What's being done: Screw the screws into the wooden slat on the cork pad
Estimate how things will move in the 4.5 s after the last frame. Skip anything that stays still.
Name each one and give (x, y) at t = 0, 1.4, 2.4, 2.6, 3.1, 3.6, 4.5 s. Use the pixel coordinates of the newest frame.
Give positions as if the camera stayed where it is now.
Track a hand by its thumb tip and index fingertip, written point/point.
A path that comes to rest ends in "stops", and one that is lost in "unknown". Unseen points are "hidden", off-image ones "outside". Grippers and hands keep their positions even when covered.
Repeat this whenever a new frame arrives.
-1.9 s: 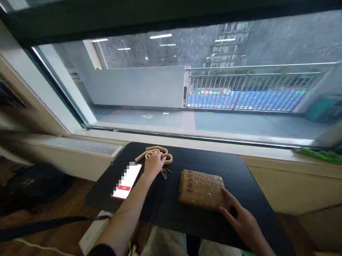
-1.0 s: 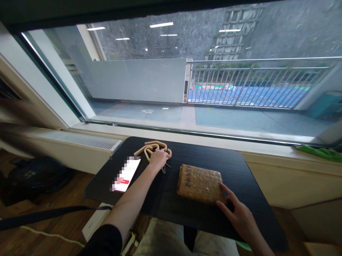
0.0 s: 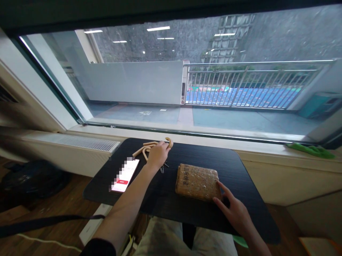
wooden hook slat with two holes: (168, 144) (168, 144) (177, 178) (176, 181) (174, 181) (181, 180) (183, 188)
left hand: (169, 148)/(169, 149) (170, 143)/(169, 140) (178, 159)/(178, 157) (179, 161)/(178, 160) (176, 163)/(177, 164) (182, 162)/(183, 162) (184, 168)/(186, 167)

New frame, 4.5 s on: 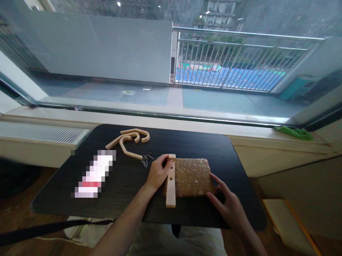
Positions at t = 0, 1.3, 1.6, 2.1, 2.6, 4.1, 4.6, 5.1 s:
wooden hook slat with two holes: (171, 181) (167, 180) (174, 185) (173, 185) (173, 187) (174, 190) (174, 189) (173, 185)
black-handled screwdriver: hidden (219, 178) (219, 182) (219, 181) (222, 179) hidden hidden (237, 208)
left hand: (172, 159)/(174, 157) (164, 161)/(167, 160) (170, 163)/(174, 163) (174, 164)/(176, 162) (174, 164)/(176, 164) (169, 182)/(173, 177) (168, 179)/(172, 172) (163, 172)/(166, 174)
right hand: (209, 192)/(210, 174) (207, 176)/(208, 166) (207, 177)/(209, 167) (208, 177)/(209, 166) (212, 174)/(213, 164) (179, 193)/(170, 178) (189, 180)/(183, 165) (240, 183)/(228, 179)

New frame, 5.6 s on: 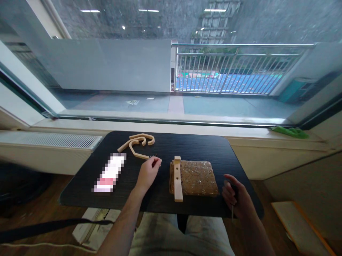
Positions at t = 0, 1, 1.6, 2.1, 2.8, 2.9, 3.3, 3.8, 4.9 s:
small metal screw: (159, 154) (159, 154) (159, 154) (159, 154) hidden hidden hidden (166, 152) (178, 161)
left hand: (162, 159)/(161, 164) (158, 156)/(156, 157) (158, 152)/(158, 153) (157, 148)/(156, 150) (165, 154)/(165, 155) (167, 155)/(166, 156) (168, 155)/(168, 156) (165, 153)/(165, 154) (175, 170)/(177, 169)
right hand: (229, 178)/(225, 179) (231, 180)/(225, 178) (231, 180)/(225, 179) (231, 180)/(225, 179) (230, 180)/(225, 179) (230, 180)/(225, 179) (230, 180)/(225, 178) (231, 180)/(225, 179) (237, 186)/(232, 188)

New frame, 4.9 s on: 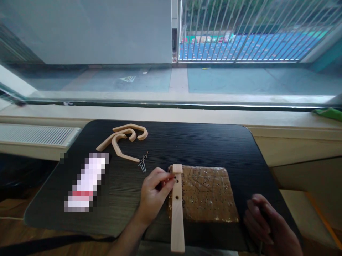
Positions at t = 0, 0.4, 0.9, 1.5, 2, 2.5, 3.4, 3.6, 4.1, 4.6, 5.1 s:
black-handled screwdriver: (265, 225) (283, 230) (195, 189) (193, 187) (194, 186) (192, 187) (188, 174) (187, 174) (182, 175) (176, 177) (172, 183)
left hand: (173, 178)/(176, 178) (174, 179)/(178, 179) (175, 181)/(179, 181) (166, 176)/(168, 187) (176, 181)/(181, 178) (176, 179)/(181, 178) (177, 180)/(182, 179) (178, 180)/(182, 179) (166, 172)/(171, 165) (175, 168)/(181, 164) (177, 167)/(182, 165)
right hand: (262, 202)/(253, 203) (277, 205)/(262, 199) (182, 182)/(173, 177) (181, 181)/(172, 180) (182, 180)/(173, 178) (181, 181)/(172, 176) (199, 154)/(188, 150) (196, 154)/(186, 153) (187, 157)/(177, 161) (177, 167)/(171, 177) (171, 178)/(157, 170)

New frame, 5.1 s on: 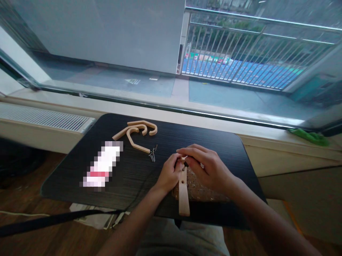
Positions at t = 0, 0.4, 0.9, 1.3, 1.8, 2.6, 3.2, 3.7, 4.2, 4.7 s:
wooden hook slat with two holes: (183, 187) (183, 186) (186, 173) (187, 169) (190, 174) (192, 183) stops
black-handled screwdriver: (186, 163) (188, 163) (191, 150) (192, 146) (192, 150) (199, 162) (201, 161) (202, 160) stops
small metal screw: hidden hidden hidden (189, 155) (190, 158) (193, 162) (195, 165) stops
left hand: (182, 160)/(186, 159) (182, 160)/(186, 159) (184, 149)/(187, 148) (185, 148)/(188, 146) (185, 154)/(188, 150) (192, 161)/(196, 159) (191, 159)/(192, 161) (189, 158)/(194, 157) stops
right hand: (186, 159)/(175, 154) (194, 164)/(176, 150) (194, 147)/(181, 135) (195, 141)/(182, 132) (196, 150)/(182, 142) (205, 163)/(192, 157) (205, 161)/(193, 151) (205, 160)/(194, 154) (208, 159)/(193, 150) (212, 160)/(194, 152)

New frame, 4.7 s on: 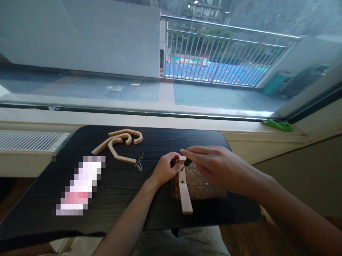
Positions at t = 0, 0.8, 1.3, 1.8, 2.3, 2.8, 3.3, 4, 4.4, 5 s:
right hand: (196, 162)/(179, 156) (187, 161)/(176, 155) (191, 162)/(175, 157) (187, 162)/(175, 154) (188, 162)/(175, 158) (191, 162)/(176, 153) (186, 163)/(175, 158) (190, 164)/(181, 157) (190, 165)/(178, 158) (187, 165)/(180, 157)

